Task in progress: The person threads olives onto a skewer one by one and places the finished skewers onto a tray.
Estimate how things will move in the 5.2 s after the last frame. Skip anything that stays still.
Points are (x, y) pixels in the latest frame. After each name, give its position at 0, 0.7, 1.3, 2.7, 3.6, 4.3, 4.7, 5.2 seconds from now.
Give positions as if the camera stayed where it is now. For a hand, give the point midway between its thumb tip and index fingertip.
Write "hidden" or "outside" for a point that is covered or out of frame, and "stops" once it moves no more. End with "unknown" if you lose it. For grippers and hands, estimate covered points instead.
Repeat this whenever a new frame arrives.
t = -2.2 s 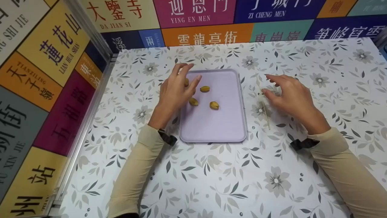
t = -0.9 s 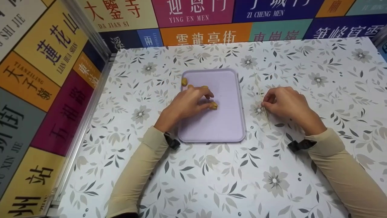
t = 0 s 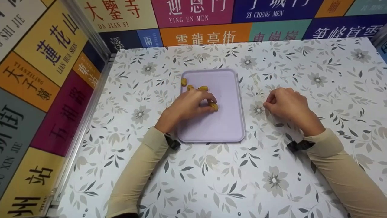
thin wooden skewer: (265, 104) (265, 96) (240, 87) (232, 87) (232, 88) (231, 89) stops
yellow-green olive: (213, 107) (213, 95) (206, 80) (205, 81) (205, 81) (209, 84) (210, 85) (210, 87)
left hand: (218, 104) (217, 94) (210, 79) (209, 78) (208, 78) (212, 82) (214, 84) (214, 87)
right hand: (269, 102) (277, 98) (261, 93) (259, 91) (259, 91) (256, 92) stops

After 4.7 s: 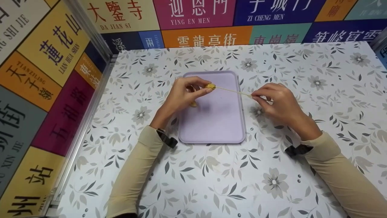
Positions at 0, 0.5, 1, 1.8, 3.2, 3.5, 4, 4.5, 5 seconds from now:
thin wooden skewer: (231, 91) (230, 92) (227, 92) (225, 91) (224, 91) (223, 93) (224, 95) stops
yellow-green olive: (211, 87) (211, 88) (213, 88) (214, 86) (221, 91) (223, 93) (225, 96) (226, 97) (228, 99)
left hand: (215, 85) (215, 88) (216, 88) (218, 86) (224, 90) (226, 92) (229, 95) (230, 97) (232, 99)
right hand: (256, 95) (255, 96) (251, 98) (250, 99) (249, 99) (248, 100) (247, 101) (245, 101) (243, 102)

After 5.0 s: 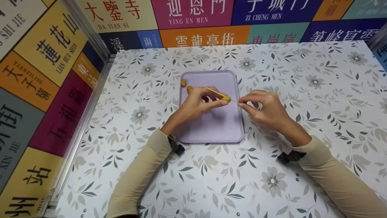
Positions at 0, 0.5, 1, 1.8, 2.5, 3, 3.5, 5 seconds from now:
thin wooden skewer: (221, 95) (219, 85) (212, 79) (214, 80) (213, 83) (211, 83) (210, 83) (208, 88)
yellow-green olive: (226, 99) (216, 85) (200, 73) (204, 77) (207, 80) (209, 83) (212, 86) (224, 99)
left hand: (231, 98) (220, 84) (203, 71) (207, 75) (211, 79) (212, 83) (215, 85) (228, 98)
right hand: (242, 101) (244, 98) (248, 96) (248, 96) (244, 100) (245, 100) (245, 101) (241, 104)

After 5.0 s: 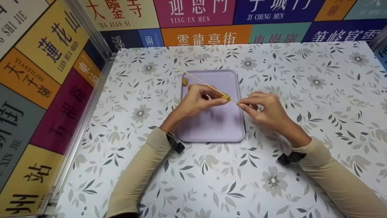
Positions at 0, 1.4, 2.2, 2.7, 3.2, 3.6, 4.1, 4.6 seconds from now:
thin wooden skewer: (210, 87) (215, 75) (217, 76) (217, 76) (215, 78) (212, 79) stops
yellow-green olive: (226, 98) (234, 92) (236, 89) (236, 89) (235, 91) stops
yellow-green olive: (192, 101) (192, 101) (193, 100) (197, 94) (188, 62) (182, 59) (179, 58) (177, 56)
left hand: (229, 97) (208, 81) (197, 99) (202, 92) (191, 59) (183, 55) (181, 53) (179, 52)

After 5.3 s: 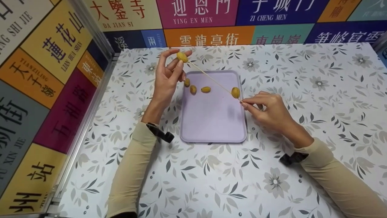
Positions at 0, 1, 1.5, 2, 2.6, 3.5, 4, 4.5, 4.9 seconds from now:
thin wooden skewer: (213, 80) (215, 79) (218, 78) stops
yellow-green olive: (182, 57) (185, 58) (189, 60) (193, 62) (199, 65) (207, 70) (211, 73) (214, 76) (217, 78)
left hand: (185, 54) (187, 55) (191, 58) (196, 60) (201, 64) (209, 69) (213, 72) (217, 75) (220, 77)
right hand: (245, 101) (247, 99) stops

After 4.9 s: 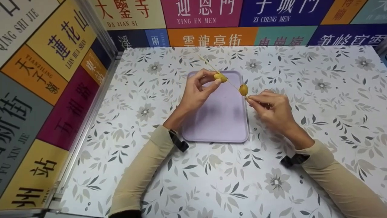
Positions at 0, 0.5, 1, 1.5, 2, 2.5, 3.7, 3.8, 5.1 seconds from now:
yellow-green olive: (221, 78) (223, 79) (225, 81) (226, 84) (228, 86) stops
yellow-green olive: (208, 89) (208, 89) (208, 89) hidden hidden hidden (209, 89) (209, 90) (192, 65)
left hand: (223, 77) (225, 78) (227, 80) (229, 83) (230, 85) (231, 87) (215, 90) (214, 90) (194, 61)

